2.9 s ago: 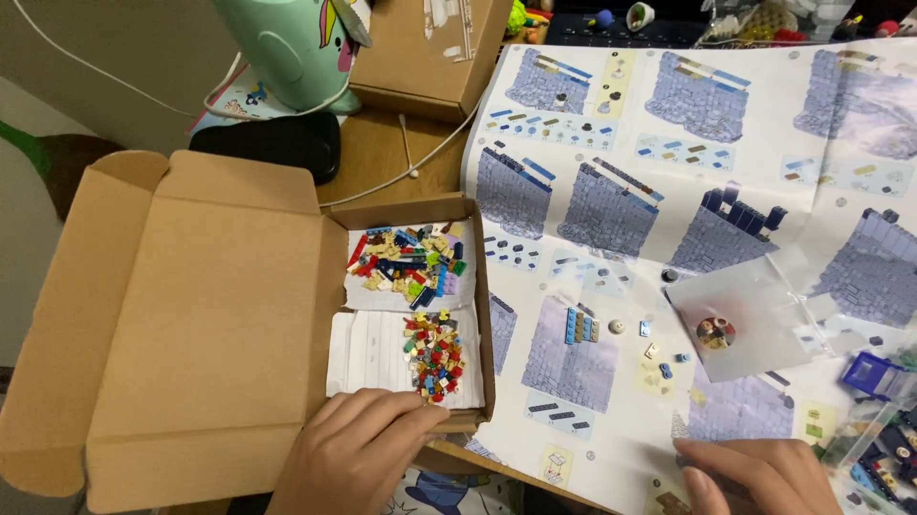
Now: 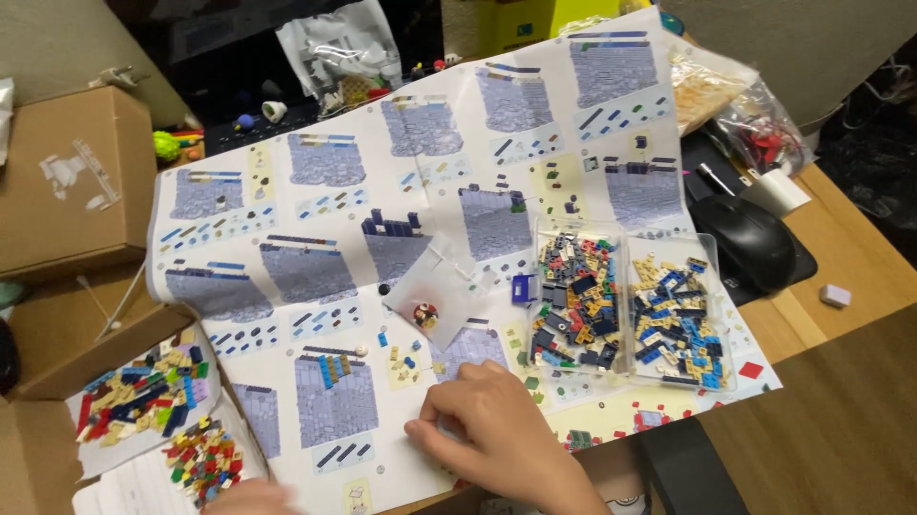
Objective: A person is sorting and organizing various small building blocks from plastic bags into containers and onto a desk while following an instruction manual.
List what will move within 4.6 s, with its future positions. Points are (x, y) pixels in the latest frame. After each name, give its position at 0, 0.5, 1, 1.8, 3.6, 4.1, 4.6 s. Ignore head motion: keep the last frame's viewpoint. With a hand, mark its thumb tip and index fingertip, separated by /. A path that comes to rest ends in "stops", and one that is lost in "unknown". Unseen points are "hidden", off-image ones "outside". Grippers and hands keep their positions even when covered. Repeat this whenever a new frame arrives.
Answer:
small translucent plastic bag: (434, 298) (434, 298) (434, 298) (434, 298) hidden (347, 291) (329, 316)
tiny light blue brick: (429, 357) (429, 357) hidden hidden hidden (523, 323) (446, 338)
right hand: (408, 428)/(434, 439) (407, 431)/(437, 445) (422, 423)/(437, 428) (421, 369)/(413, 336) unknown

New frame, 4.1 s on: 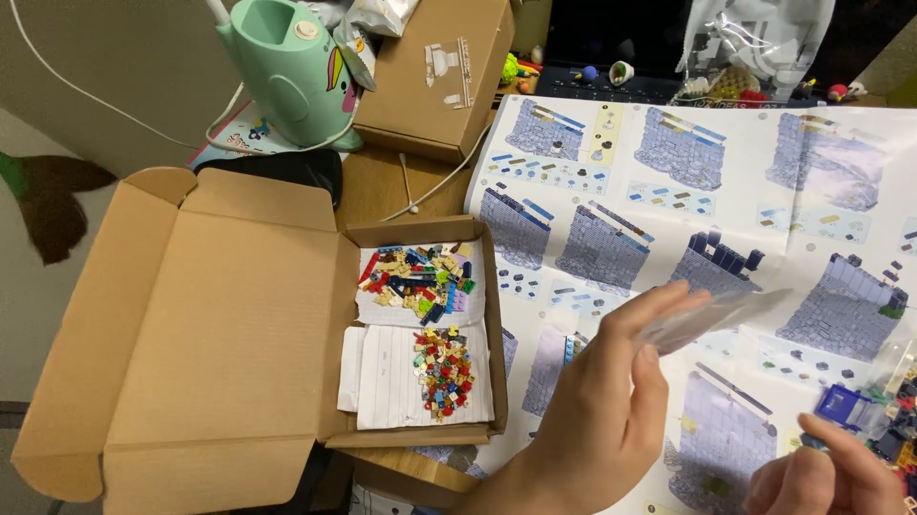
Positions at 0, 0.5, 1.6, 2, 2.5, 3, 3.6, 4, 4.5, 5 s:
small translucent plastic bag: (709, 318) (636, 318) (522, 284) (572, 297) (670, 366) (648, 388) (672, 428) (647, 414) (617, 379) (602, 360)
tiny light blue brick: (812, 442) (707, 398) hidden hidden hidden hidden hidden (676, 378) stops
left hand: (652, 354)/(674, 288) (610, 343)/(612, 284) (552, 335)/(512, 285) (579, 331)/(552, 276) (661, 384)/(670, 318) (675, 402)/(679, 390) (682, 431)/(700, 400) (659, 404)/(656, 396) (633, 377)/(638, 363) (630, 376)/(623, 365)
right hand: (813, 439)/(800, 421) (706, 401)/(697, 388) (706, 405)/(698, 352) (725, 408)/(721, 359) (682, 421)/(676, 419) (680, 418)/(675, 416) (744, 446)/(762, 449) (739, 437)/(765, 429) outside outside

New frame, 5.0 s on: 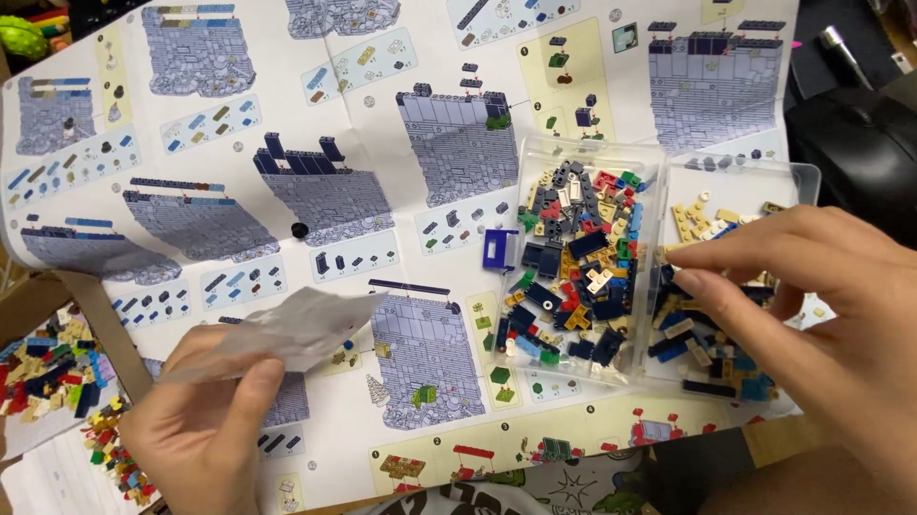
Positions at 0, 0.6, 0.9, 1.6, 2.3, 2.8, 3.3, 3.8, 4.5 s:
small translucent plastic bag: (279, 336) (315, 353) (344, 319) (448, 210) (450, 219) stops
left hand: (274, 354)/(265, 346) (301, 367)/(296, 363) (324, 344)/(313, 354) (432, 251)/(415, 231) (429, 256)/(423, 242) (430, 254)/(424, 234) stops
right hand: (690, 280)/(665, 254) (623, 326)/(622, 289) (621, 288)/(619, 287) (568, 283)/(564, 217) (678, 206)/(691, 171) (636, 233)/(628, 188) (588, 263)/(586, 217) (667, 247)/(661, 186) (589, 268)/(589, 251)

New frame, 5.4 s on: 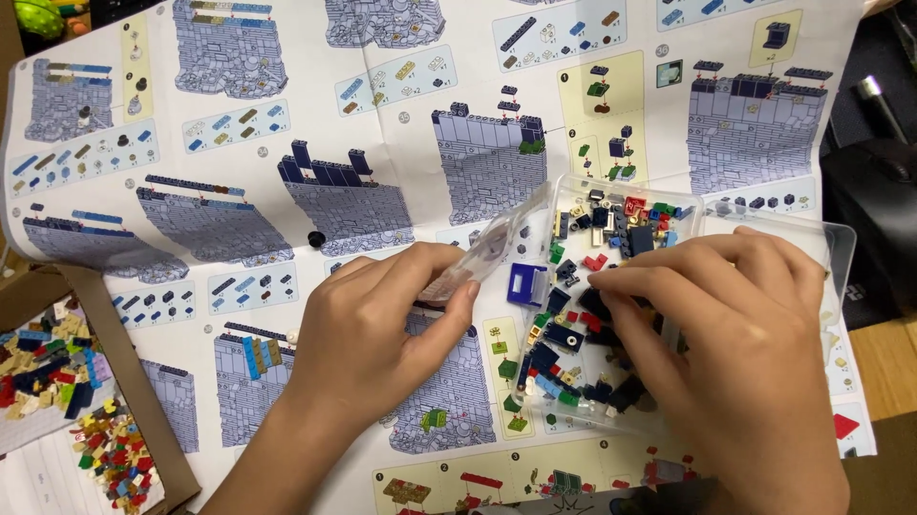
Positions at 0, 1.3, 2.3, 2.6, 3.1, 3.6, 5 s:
small translucent plastic bag: (487, 246) (485, 239) (501, 195) (496, 200) (489, 217) (482, 218) (491, 214)
left hand: (463, 285)/(458, 265) (464, 285)/(451, 254) (475, 269)/(457, 233) (467, 270)/(454, 233) (454, 268)/(445, 236) (458, 273)/(441, 236) (453, 270)/(437, 229)
right hand: (611, 297)/(607, 285) (710, 285)/(710, 242) (871, 349)/(862, 321) (858, 346)/(849, 323) (807, 342)/(796, 325) (809, 319)/(819, 277) (765, 403)/(775, 386)

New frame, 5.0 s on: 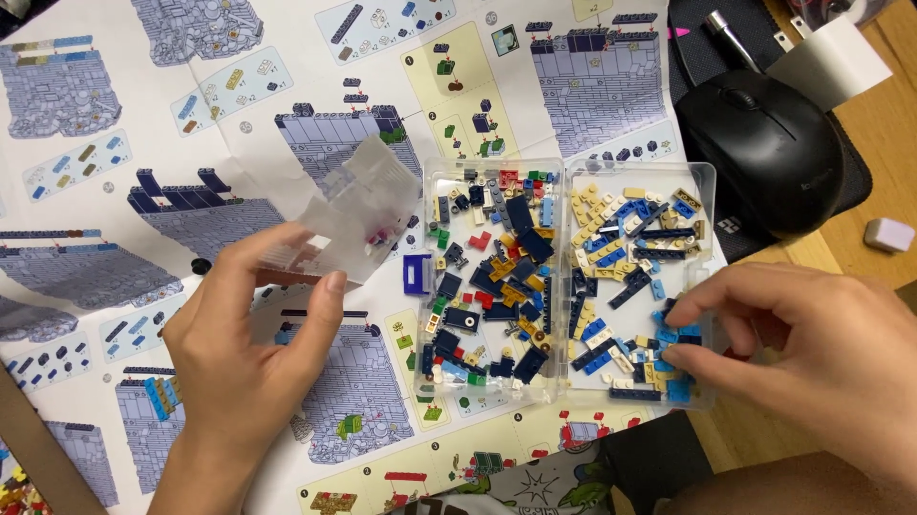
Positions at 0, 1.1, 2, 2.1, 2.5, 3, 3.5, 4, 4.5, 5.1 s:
right hand: (672, 349)/(680, 331) (558, 375)/(523, 378) (502, 363)/(471, 329) (499, 348)/(471, 318) (514, 270)/(502, 240) (567, 271)/(510, 231) (581, 284)/(510, 228) (590, 296)/(519, 252) (605, 339)/(551, 343) (574, 341)/(528, 343)

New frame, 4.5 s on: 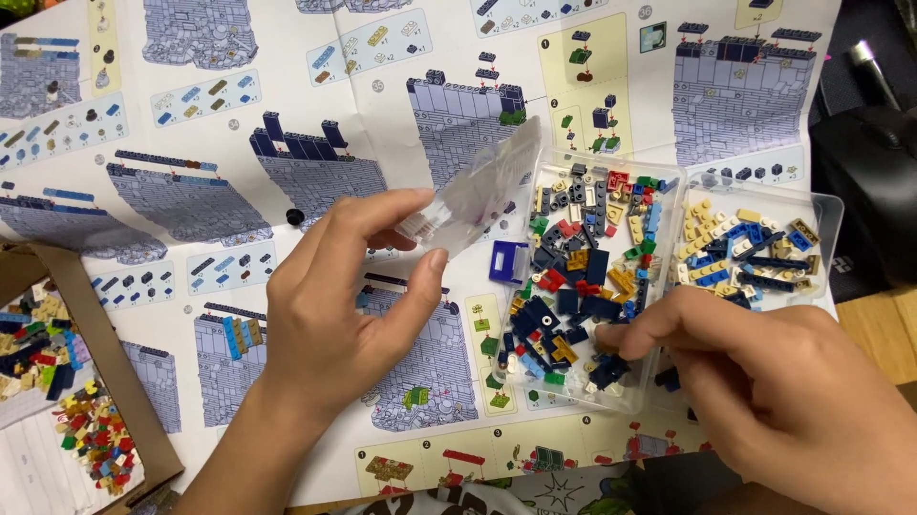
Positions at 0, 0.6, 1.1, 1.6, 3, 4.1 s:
small translucent plastic bag: (477, 190) (482, 192) (480, 192) (478, 186) (483, 188) (433, 183)
left hand: (439, 253)/(423, 201) (441, 256)/(426, 206) (440, 257)/(426, 207) (442, 250)/(426, 198) (443, 250)/(433, 204) (383, 239)/(377, 240)
right hand: (700, 356)/(640, 350) (671, 352)/(620, 346) (635, 375)/(598, 340) (778, 457)/(770, 447) unknown

